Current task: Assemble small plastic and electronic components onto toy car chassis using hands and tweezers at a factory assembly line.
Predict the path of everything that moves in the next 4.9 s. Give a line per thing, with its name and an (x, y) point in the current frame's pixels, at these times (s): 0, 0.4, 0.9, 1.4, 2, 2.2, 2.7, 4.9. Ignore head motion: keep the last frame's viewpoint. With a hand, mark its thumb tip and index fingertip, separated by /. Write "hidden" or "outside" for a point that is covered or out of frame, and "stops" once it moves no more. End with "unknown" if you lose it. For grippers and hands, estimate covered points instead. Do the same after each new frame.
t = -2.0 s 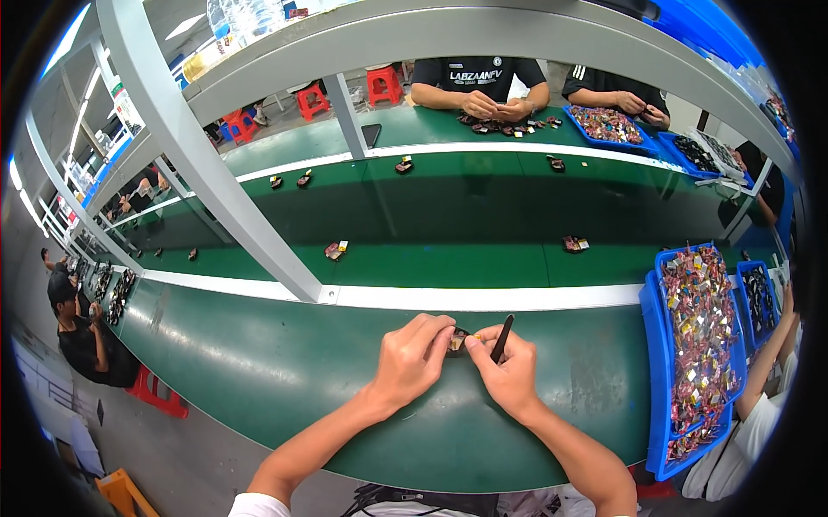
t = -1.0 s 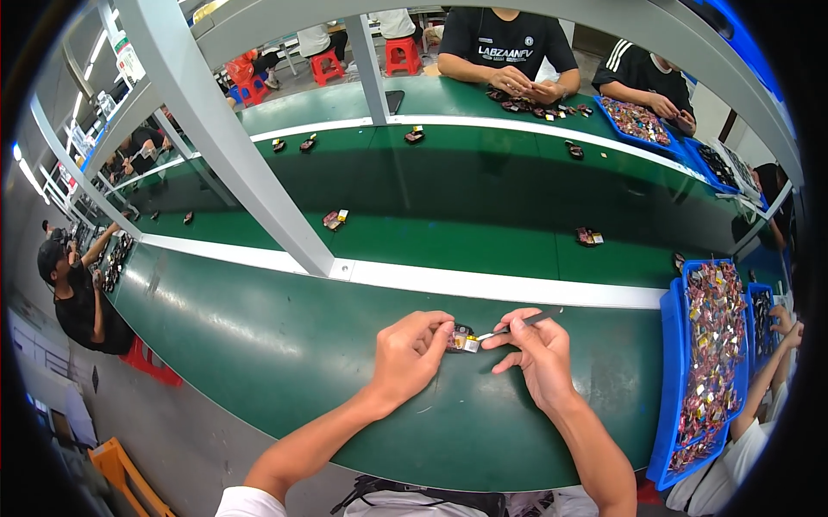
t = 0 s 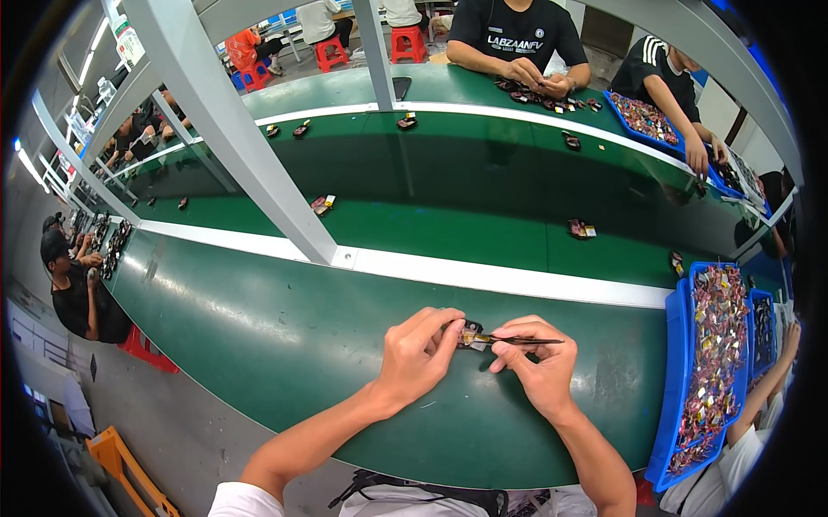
black tweezers: (520, 340) (520, 335) (524, 332) (522, 333) (526, 332) (524, 332) (524, 346) (516, 368)
left hand: (458, 322)/(461, 314) (458, 323)/(461, 315) (457, 326)/(459, 318) (459, 328)/(462, 319) (461, 327)/(466, 318) (462, 323)/(474, 318) (466, 323)/(481, 321) (471, 336)/(476, 321)
right hand: (497, 345)/(498, 333) (498, 341)/(505, 334) (500, 336)/(508, 331) (497, 340)/(503, 335) (500, 340)/(506, 333) (501, 341)/(508, 332) (497, 346)/(506, 341) (487, 361)/(491, 361)

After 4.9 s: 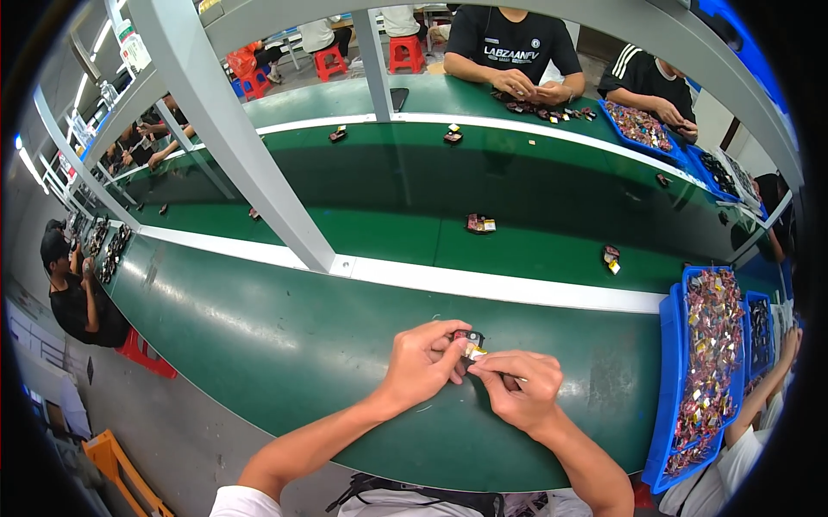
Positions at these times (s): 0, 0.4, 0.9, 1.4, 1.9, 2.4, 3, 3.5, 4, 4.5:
black tweezers: (507, 374) (515, 339) (519, 339) (521, 337) (526, 333) (537, 344) (526, 347) (531, 346) (545, 341) (555, 340)
black toy chassis with circuit board: (470, 345) (412, 223) (361, 216) stops
black toy chassis with circuit board: (480, 224) (480, 224) (465, 219) (449, 226) (445, 320) (474, 346) (476, 340) (483, 339) (508, 341) (520, 343)
left hand: (463, 342)/(469, 328) (401, 215)/(401, 213) (461, 208)/(450, 209) (453, 214)/(440, 216) (456, 302)/(457, 297) (474, 333)/(477, 331) (470, 334)/(473, 329) (475, 333)/(476, 326) (493, 338)/(497, 329) (505, 335)/(506, 331)
right hand: (479, 366)/(482, 367) (493, 338)/(505, 332) (499, 339)/(510, 333) (500, 337)/(510, 331) (506, 339)/(518, 332) (510, 353)/(521, 346) (502, 349)/(511, 345) (508, 350)/(520, 343) (522, 346)/(529, 340) (532, 346)/(538, 341)

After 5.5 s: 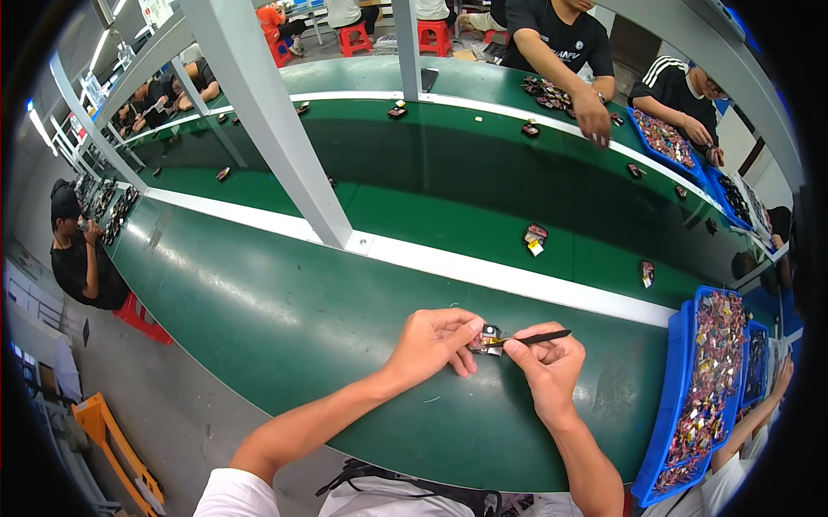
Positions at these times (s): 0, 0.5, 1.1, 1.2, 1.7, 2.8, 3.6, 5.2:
black tweezers: (536, 339) (547, 352) (557, 358) (559, 358) (567, 360) (578, 370) (580, 391) hidden
black toy chassis with circuit board: (488, 340) (507, 346) (527, 350) (529, 350) (543, 352) (560, 355) (581, 361) (593, 260)
black toy chassis with circuit board: (536, 238) (536, 238) (536, 238) (536, 238) (536, 238) (536, 238) (536, 238) (499, 236)
left hand: (478, 322)/(484, 327) (493, 329)/(502, 330) (506, 331)/(515, 328) (509, 331)/(518, 327) (517, 334)/(526, 330) (531, 336)/(538, 335) (548, 350)/(549, 340) (498, 222)/(488, 212)
right hand: (510, 342)/(518, 337) (518, 352)/(528, 348) (529, 356)/(540, 351) (531, 357)/(542, 354) (541, 360)/(551, 357) (552, 368)/(564, 361) (559, 377)/(564, 379) unknown

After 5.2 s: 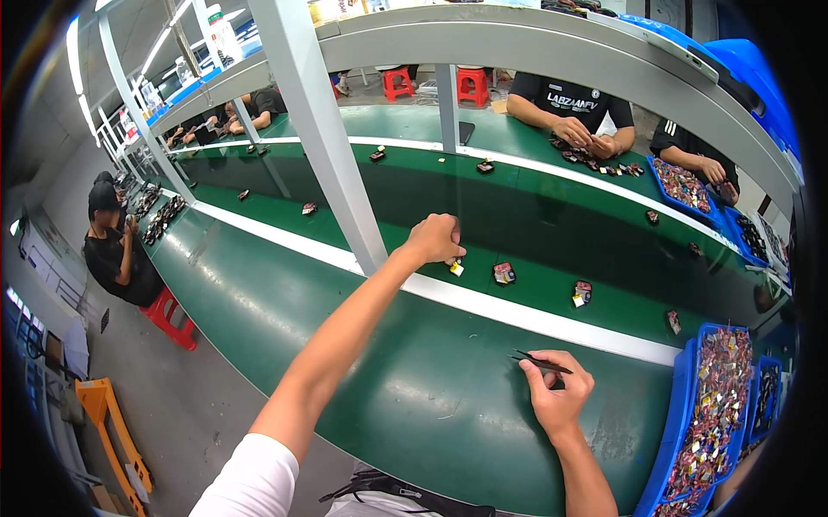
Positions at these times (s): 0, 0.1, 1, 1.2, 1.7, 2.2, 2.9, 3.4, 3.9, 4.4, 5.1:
black tweezers: hidden (542, 364) (552, 372) (549, 372) (557, 370) (564, 371) (576, 375) (576, 384) (580, 387) stops
black toy chassis with circuit board: (454, 261) (449, 266) (512, 351) (518, 352) (529, 357) (539, 357) (557, 360) (563, 357) (572, 357) (580, 357) (586, 361)
left hand: (459, 251)/(451, 242) (455, 254)/(448, 246) (498, 352)/(496, 350) (502, 356)/(501, 352) (510, 365)/(511, 356) (516, 364)/(518, 355) (528, 363)/(534, 360) (532, 364)/(538, 356) (536, 365)/(541, 355) (540, 363)/(546, 355) (543, 366)/(550, 358)

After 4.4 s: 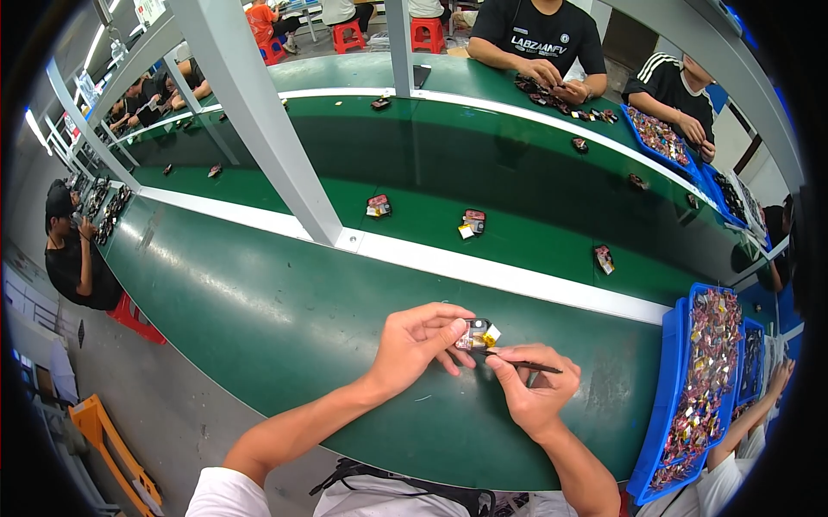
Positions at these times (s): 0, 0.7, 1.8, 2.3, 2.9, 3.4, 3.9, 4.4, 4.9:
black tweezers: (524, 364) (525, 363) (515, 394) (558, 333) (560, 332) (564, 325) (561, 340) (561, 336) (569, 334)
black toy chassis with circuit board: (476, 335) (487, 340) (504, 352) (535, 248) (522, 235) stops
black toy chassis with circuit board: (472, 222) (472, 222) (472, 222) (472, 222) (444, 229) (494, 295) (542, 331) (546, 331) (550, 332)
left hand: (462, 326)/(473, 316) (468, 330)/(478, 319) (489, 342)/(490, 327) (526, 237)/(518, 230) (436, 209)/(439, 199) (459, 261)/(456, 260) (506, 324)/(509, 314) (513, 331)/(518, 318) (521, 331)/(526, 317)
right hand: (492, 355)/(503, 352) (495, 359)/(507, 353) (502, 376)/(498, 378) (542, 330)/(556, 326) (544, 331)/(555, 326) (549, 327)/(560, 321) (539, 343)/(549, 337) (540, 339)/(549, 333) (548, 338)/(553, 333)

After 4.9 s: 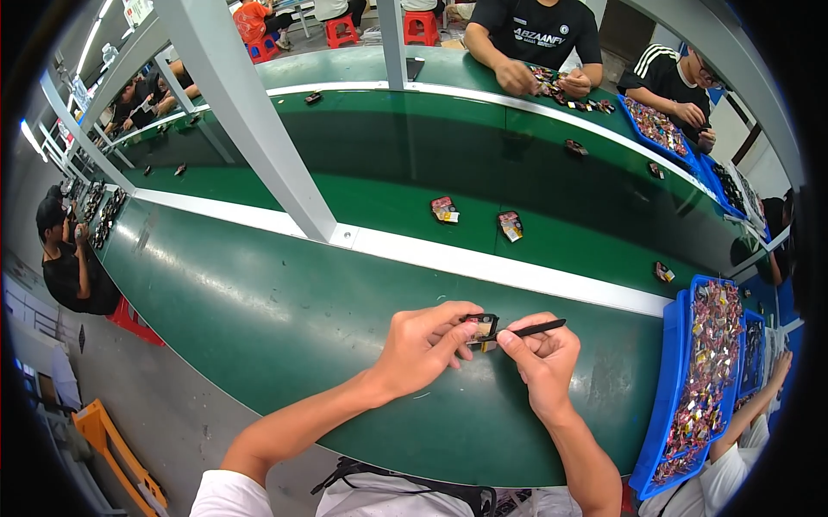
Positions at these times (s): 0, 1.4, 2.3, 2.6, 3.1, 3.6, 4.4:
black tweezers: (530, 331) (551, 349) (561, 362) (559, 373) (575, 352) (583, 324) (574, 327)
black toy chassis with circuit board: (481, 330) (519, 333) (538, 338) (549, 342) (572, 331) (577, 244) (577, 244)
left hand: (471, 327)/(479, 311) (495, 321)/(506, 312) (510, 326)/(517, 317) (518, 333)/(522, 316) (534, 301)/(534, 293) (495, 200)/(483, 189) (465, 220)/(459, 215)
right hand: (505, 335)/(512, 330) (523, 346)/(533, 344) (533, 355)/(542, 352) (534, 357)/(541, 361) (555, 338)/(563, 340) (567, 320)/(580, 315) (559, 323)/(571, 321)

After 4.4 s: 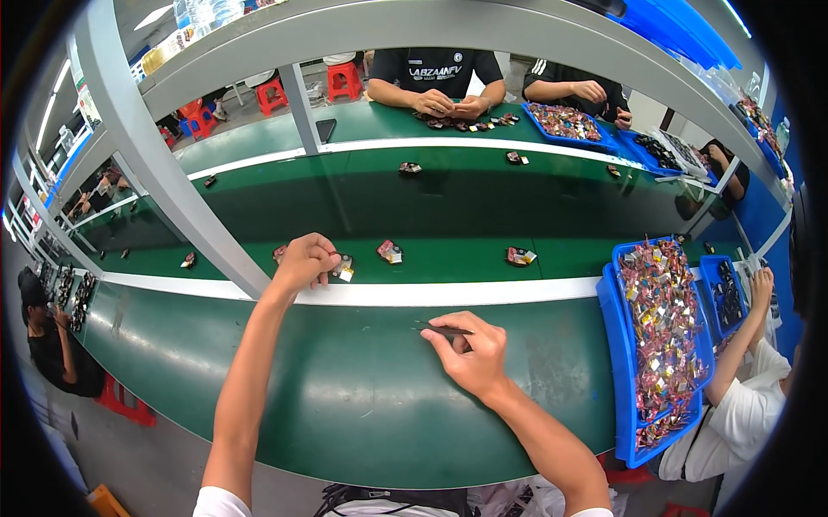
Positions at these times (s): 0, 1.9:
black toy chassis with circuit board: (340, 266) (383, 345)
left hand: (338, 259)/(334, 256) (391, 348)/(390, 340)
right hand: (429, 331)/(439, 326) (420, 354)/(426, 347)

